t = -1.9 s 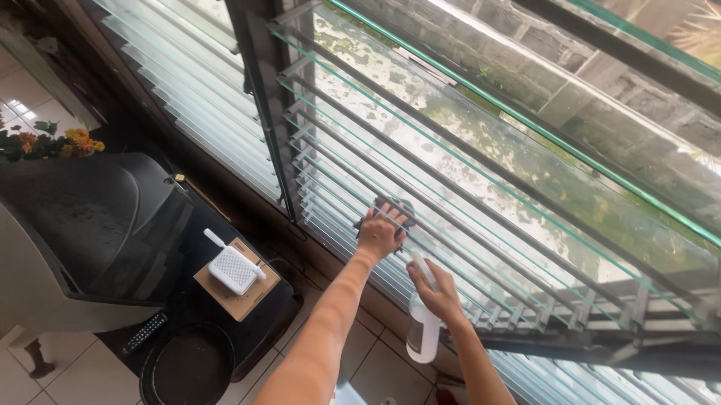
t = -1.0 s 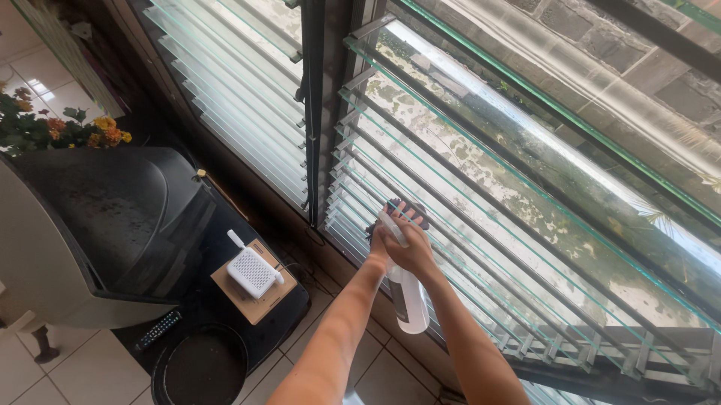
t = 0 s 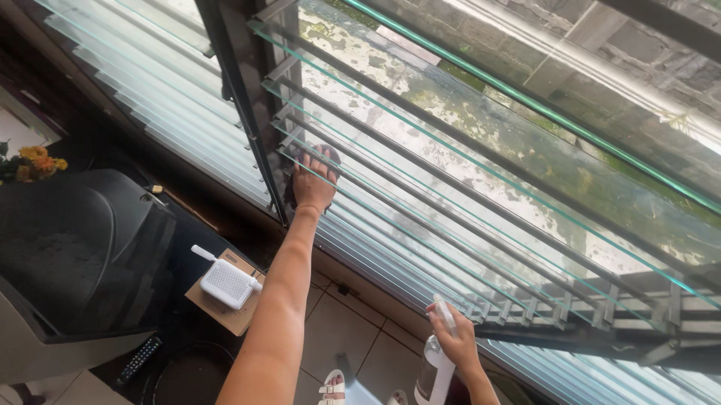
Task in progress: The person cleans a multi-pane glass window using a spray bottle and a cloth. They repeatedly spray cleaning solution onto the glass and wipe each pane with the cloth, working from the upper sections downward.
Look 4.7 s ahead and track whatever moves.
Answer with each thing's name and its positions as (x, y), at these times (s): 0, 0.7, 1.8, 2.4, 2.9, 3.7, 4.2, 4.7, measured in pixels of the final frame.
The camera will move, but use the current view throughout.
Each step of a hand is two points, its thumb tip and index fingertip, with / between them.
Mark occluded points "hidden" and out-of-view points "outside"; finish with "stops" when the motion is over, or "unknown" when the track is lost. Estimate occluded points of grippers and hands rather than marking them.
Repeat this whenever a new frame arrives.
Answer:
white spray bottle: (437, 360) (441, 348) (461, 345) (474, 358) (517, 395) (524, 397) (478, 375) (447, 359)
dark purple cloth: (318, 171) (392, 229) (316, 157) (359, 200) (465, 265) (481, 289) (411, 243) (338, 193)
left hand: (331, 171)/(325, 149) (420, 224)/(419, 206) (330, 146)/(321, 142) (377, 187)/(356, 168) (492, 259)/(479, 237) (505, 314)/(521, 284) (423, 247)/(439, 239) (344, 193)/(351, 183)
right hand: (433, 314)/(431, 308) (439, 308)/(443, 294) (457, 310)/(457, 300) (468, 322)/(466, 313) (507, 355)/(505, 344) (515, 355)/(511, 343) (468, 335)/(465, 322) (437, 320)/(434, 309)

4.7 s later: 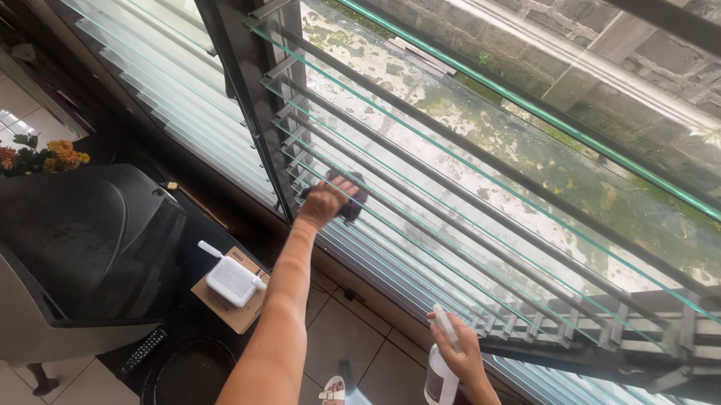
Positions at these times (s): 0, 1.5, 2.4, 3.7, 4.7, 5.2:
white spray bottle: (442, 367) (368, 282) (414, 333) outside (463, 382) (435, 365)
dark purple cloth: (341, 195) (294, 233) (336, 223) (405, 260) (400, 251) (327, 199)
left hand: (348, 195)/(355, 186) (288, 219)/(290, 217) (342, 216)/(328, 207) (429, 265)/(416, 248) (420, 263)/(418, 247) (343, 203)/(339, 187)
right hand: (434, 326)/(432, 315) (340, 234)/(346, 225) (397, 278)/(403, 270) (493, 344)/(495, 346) (452, 331)/(452, 327) (422, 315)/(422, 312)

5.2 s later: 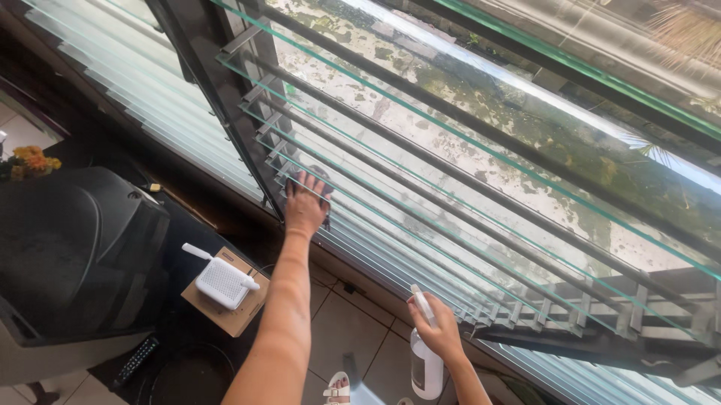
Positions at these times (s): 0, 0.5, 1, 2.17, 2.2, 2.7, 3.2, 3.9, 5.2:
white spray bottle: (426, 353) (406, 326) (417, 342) (503, 393) (504, 394) (513, 401) (512, 404) (506, 402) (489, 398)
dark purple cloth: (311, 191) (300, 174) (324, 197) (436, 258) (437, 259) (467, 277) (466, 279) (485, 290) (471, 287)
left hand: (328, 195)/(322, 178) (315, 179)/(314, 159) (358, 189)/(354, 176) (484, 257)/(476, 246) (486, 258)/(477, 249) (514, 281)/(512, 268) (502, 298)/(512, 270) (486, 298)/(502, 283) (470, 315)/(492, 299)
right hand: (412, 304)/(412, 301) (392, 284)/(392, 279) (407, 299)/(406, 294) (495, 348)/(493, 340) (496, 348)/(494, 341) (508, 358)/(507, 349) (505, 356)/(503, 346) (493, 358)/(492, 348) (478, 357)/(477, 347)

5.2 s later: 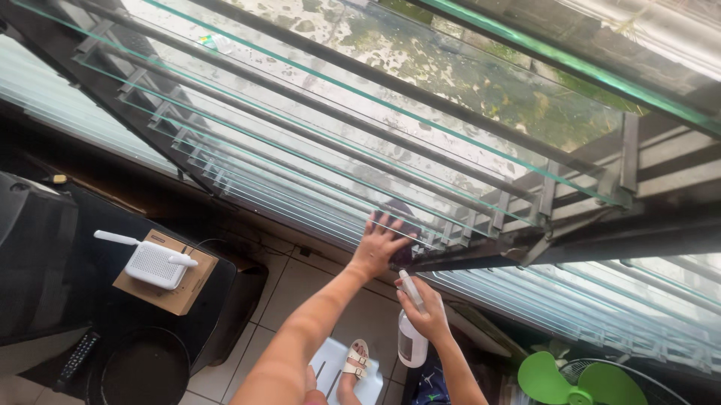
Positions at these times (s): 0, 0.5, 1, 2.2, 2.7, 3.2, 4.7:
white spray bottle: (412, 328) (428, 325) (433, 336) (366, 289) (346, 285) (341, 286) (422, 325)
dark purple cloth: (394, 228) (356, 216) (359, 220) (303, 193) (222, 160) (193, 151) (390, 226)
left hand: (397, 256)/(413, 236) (362, 243)/(370, 211) (387, 212)/(372, 189) (321, 193)/(325, 175) (235, 156)/(238, 142) (192, 139)/(197, 133) (421, 225)/(418, 203)
right hand: (400, 293)/(399, 284) (413, 290)/(411, 280) (424, 300)/(422, 289) (357, 254)/(356, 243) (340, 250)/(339, 239) (334, 255)/(334, 241) (418, 290)/(418, 280)

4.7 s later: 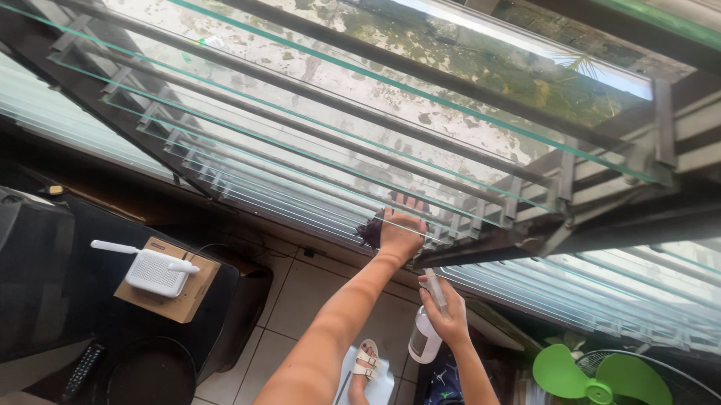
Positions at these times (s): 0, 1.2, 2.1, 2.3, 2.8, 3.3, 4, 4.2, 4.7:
white spray bottle: (427, 326) (382, 311) (349, 296) (351, 298) (378, 316) (411, 325) (421, 325) (419, 321) (399, 315)
dark purple cloth: (392, 225) (321, 204) (196, 150) (199, 142) (245, 168) (349, 207) (395, 224) (377, 213) (302, 191)
left hand: (424, 223)/(420, 201) (340, 205)/(337, 188) (206, 142)/(204, 127) (211, 140)/(204, 119) (266, 161)/(257, 140) (383, 200)/(380, 174) (431, 221)/(429, 200) (411, 209)/(409, 188) (324, 177)/(318, 154)
right hand: (422, 290)/(422, 280) (374, 280)/(372, 268) (339, 265)/(339, 252) (338, 269)/(338, 256) (364, 286)/(364, 273) (399, 295)/(398, 282) (411, 297)/(410, 283) (408, 292)/(408, 278) (386, 286)/(385, 273)

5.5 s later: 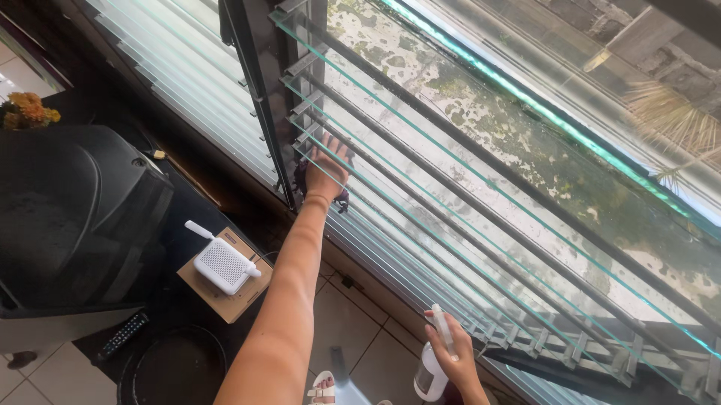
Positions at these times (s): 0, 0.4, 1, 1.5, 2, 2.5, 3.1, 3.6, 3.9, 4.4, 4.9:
white spray bottle: (433, 362) (436, 370) (468, 389) outside (475, 402) (460, 383) (476, 384) outside outside (475, 398) (446, 377)
dark purple cloth: (326, 172) (331, 173) (416, 250) (463, 294) (362, 212) (341, 154) (445, 232) (512, 297) (520, 306) (451, 254) (360, 185)
left hand: (346, 156)/(344, 143) (342, 160)/(334, 139) (444, 244)/(437, 220) (496, 306)/(502, 296) (340, 192)/(347, 185) (350, 138)/(326, 126) (462, 229)/(442, 212) (542, 309)/(533, 280) (546, 318)/(545, 290) (460, 261)/(457, 244) (366, 181)/(365, 168)
right hand: (428, 328)/(429, 312) (436, 334)/(435, 320) (470, 356)/(470, 340) (493, 384)/(493, 368) (474, 368)/(472, 351) (457, 350)/(459, 332) (480, 350)/(483, 334) (515, 384)/(517, 368) (516, 391)/(517, 374) (479, 359)/(479, 344) (446, 340)/(448, 324)

